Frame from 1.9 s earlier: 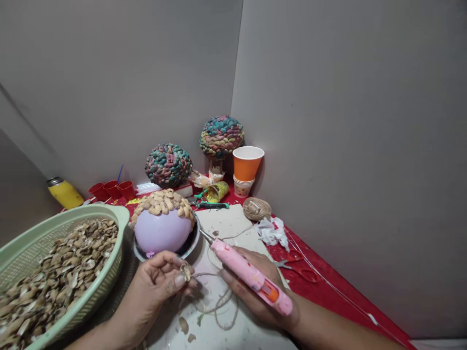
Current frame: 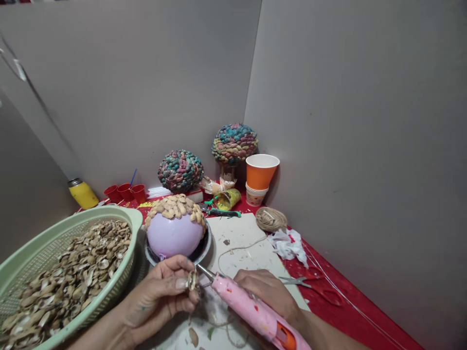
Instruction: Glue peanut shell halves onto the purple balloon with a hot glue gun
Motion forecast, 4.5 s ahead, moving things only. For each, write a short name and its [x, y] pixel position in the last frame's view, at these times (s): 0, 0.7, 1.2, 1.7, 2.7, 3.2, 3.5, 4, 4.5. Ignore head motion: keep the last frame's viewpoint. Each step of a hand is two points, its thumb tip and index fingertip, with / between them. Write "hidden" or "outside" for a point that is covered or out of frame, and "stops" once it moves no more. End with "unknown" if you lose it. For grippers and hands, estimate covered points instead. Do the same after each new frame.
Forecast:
pink hot glue gun: [257, 315] [252, 313] [251, 319] [249, 318] [248, 316] stops
peanut shell half: [193, 282] [190, 278] [188, 274] [189, 276] [193, 278] [193, 279] [193, 278] [193, 278] [191, 275]
left hand: [189, 284]/[192, 272] [189, 284]/[188, 267] [186, 275]/[182, 259] [187, 276]/[181, 259] [191, 280]/[184, 261] [191, 279]/[183, 261] [188, 279]/[183, 260] [189, 278]/[183, 258] [187, 277]/[181, 256]
right hand: [243, 316]/[244, 317] [238, 324]/[243, 320] [234, 341]/[240, 325] [225, 338]/[242, 325] [224, 330]/[242, 319] [227, 329]/[245, 317] [222, 329]/[242, 314] [223, 328]/[241, 315] [220, 326]/[235, 310]

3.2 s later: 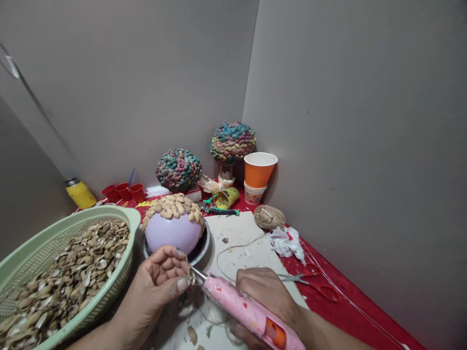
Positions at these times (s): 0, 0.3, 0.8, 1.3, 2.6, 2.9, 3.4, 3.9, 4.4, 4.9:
peanut shell half: [191, 278] [191, 277] [191, 277] [189, 274] [185, 268] [185, 268] [186, 268] [188, 273] [188, 272] [188, 269]
left hand: [188, 278]/[182, 260] [186, 278]/[181, 259] [187, 277]/[181, 257] [184, 276]/[179, 256] [182, 269]/[175, 251] [181, 269]/[175, 251] [182, 269]/[176, 251] [187, 274]/[179, 254] stops
right hand: [225, 327]/[243, 315] [221, 327]/[240, 312] [221, 326]/[240, 313] [218, 324]/[233, 308] [221, 326]/[241, 314] stops

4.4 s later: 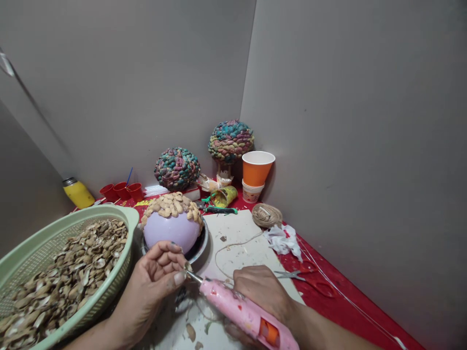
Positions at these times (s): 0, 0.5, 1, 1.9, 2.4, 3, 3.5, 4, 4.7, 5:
pink hot glue gun: [242, 313] [242, 314] [242, 314] [242, 314] [241, 311] [201, 321] [192, 324] stops
peanut shell half: [187, 270] [186, 267] [185, 266] [183, 266] [179, 272] [149, 260] [142, 263] [149, 255] [164, 228] [169, 227]
left hand: [185, 273]/[178, 254] [184, 270]/[176, 252] [182, 268]/[174, 250] [181, 268]/[174, 250] [173, 274]/[168, 251] [142, 263]/[133, 241] [135, 266]/[128, 248] [147, 262]/[132, 252] [164, 236]/[171, 232] [168, 234]/[175, 232]
right hand: [216, 324]/[236, 311] [217, 324]/[238, 313] [218, 327]/[241, 313] [219, 328]/[242, 312] [223, 323]/[242, 315] [221, 335]/[214, 322] [186, 203]/[181, 187] [172, 207]/[170, 196] stops

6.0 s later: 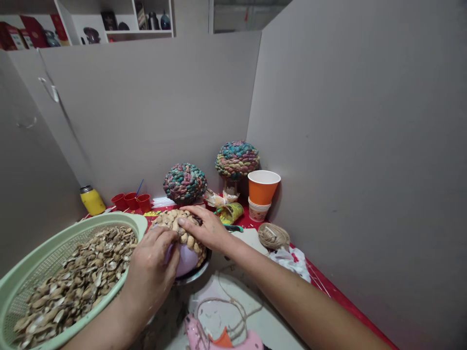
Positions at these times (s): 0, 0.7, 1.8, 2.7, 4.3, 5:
left hand: [175, 243]/[180, 241] [164, 246]/[164, 230] [171, 240]/[163, 218] [170, 242]/[165, 219] [200, 306]/[202, 280] unknown
right hand: [178, 221]/[178, 211] [178, 222]/[177, 212] [179, 222]/[178, 212] [182, 215]/[178, 213] [185, 213]/[180, 212] [188, 211]/[181, 209]

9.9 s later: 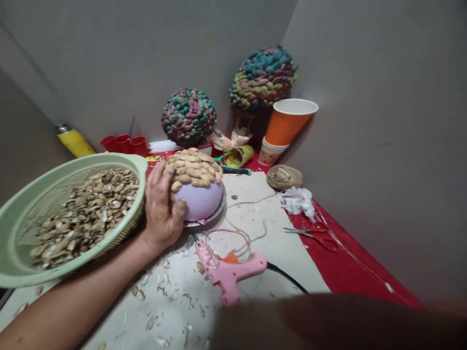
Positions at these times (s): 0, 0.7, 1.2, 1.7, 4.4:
pink hot glue gun: [222, 272] [222, 272] [222, 270] [342, 248] hidden
purple balloon partly covered with peanut shells: [193, 186] [189, 189] [186, 190] stops
left hand: [186, 203]/[175, 167] [180, 203]/[168, 170] [175, 201]/[161, 171] [151, 216]/[130, 168] [101, 182]/[101, 178]

